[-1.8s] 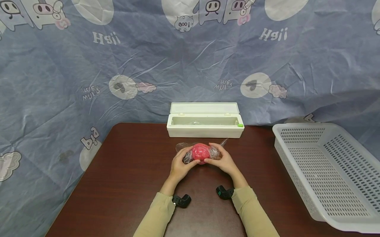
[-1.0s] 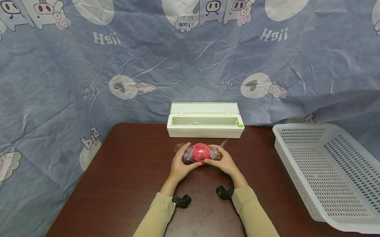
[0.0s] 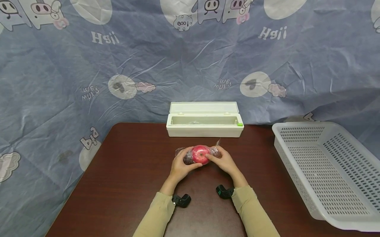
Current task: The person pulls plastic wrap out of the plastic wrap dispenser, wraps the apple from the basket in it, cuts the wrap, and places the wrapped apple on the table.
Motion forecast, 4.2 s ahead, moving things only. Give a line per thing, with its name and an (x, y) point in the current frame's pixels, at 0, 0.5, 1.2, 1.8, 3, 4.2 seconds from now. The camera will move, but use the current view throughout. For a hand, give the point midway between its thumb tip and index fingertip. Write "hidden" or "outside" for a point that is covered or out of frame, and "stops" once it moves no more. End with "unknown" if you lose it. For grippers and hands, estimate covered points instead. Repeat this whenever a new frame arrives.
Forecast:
red apple in plastic wrap: (201, 155) (201, 154) (201, 156) (201, 156) (205, 150) (212, 146)
left hand: (202, 156) (200, 155) (195, 151) (194, 151) (199, 149) (204, 149)
right hand: (212, 152) (211, 155) (215, 153) (214, 154) (215, 150) (222, 146)

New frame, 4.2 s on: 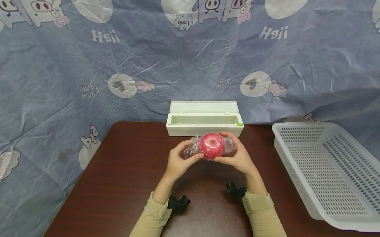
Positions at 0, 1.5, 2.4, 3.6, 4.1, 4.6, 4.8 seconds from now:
red apple in plastic wrap: (212, 145) (216, 148) (217, 146) (211, 150) (208, 150) (206, 151) (204, 152)
left hand: (203, 149) (188, 143) (195, 139) (201, 143) (204, 144) (209, 149) (208, 152)
right hand: (222, 146) (226, 148) (227, 146) (220, 150) (217, 152) stops

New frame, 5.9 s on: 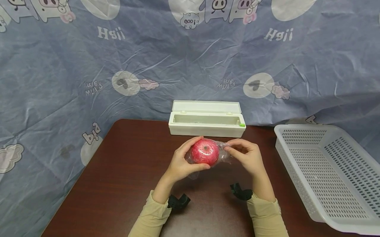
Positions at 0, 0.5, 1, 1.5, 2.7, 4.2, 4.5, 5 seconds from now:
right hand: (231, 148) (239, 146) (239, 143) (228, 147) (217, 152) (213, 151) (218, 147) (218, 140)

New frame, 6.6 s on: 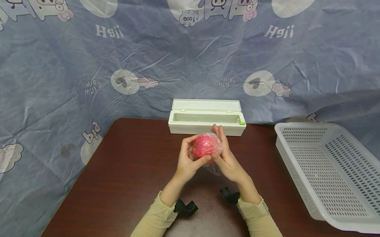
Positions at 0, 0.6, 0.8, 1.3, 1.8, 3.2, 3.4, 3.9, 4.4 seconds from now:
red apple in plastic wrap: (207, 146) (207, 147) (207, 147) (206, 146) (208, 147) (206, 149) (205, 148) (201, 143) (200, 141)
left hand: (208, 146) (210, 147) (209, 146) (207, 145) (209, 146) (209, 149) (208, 148) (202, 143) (201, 141)
right hand: (219, 140) (214, 142) (213, 142) (216, 148) (217, 150) (214, 151) (217, 150) (228, 141) (230, 139)

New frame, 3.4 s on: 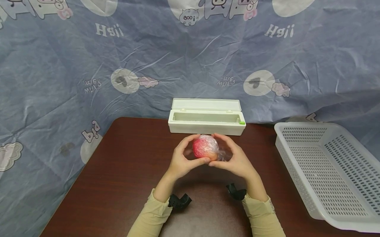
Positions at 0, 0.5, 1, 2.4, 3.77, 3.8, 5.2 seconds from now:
red apple in plastic wrap: (205, 147) (201, 142) (200, 140) (202, 143) (202, 142) (202, 142) (205, 141)
left hand: (208, 148) (202, 142) (201, 140) (206, 144) (201, 141) stops
right hand: (217, 149) (228, 141) (230, 139) (218, 139) (219, 139) (219, 139) (217, 142)

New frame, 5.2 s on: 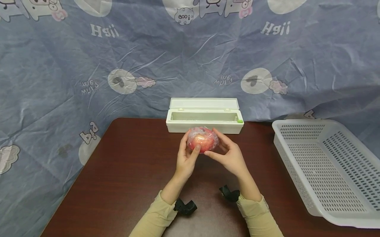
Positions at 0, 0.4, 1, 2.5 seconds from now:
left hand: (199, 138) (204, 141) (205, 143) (201, 141)

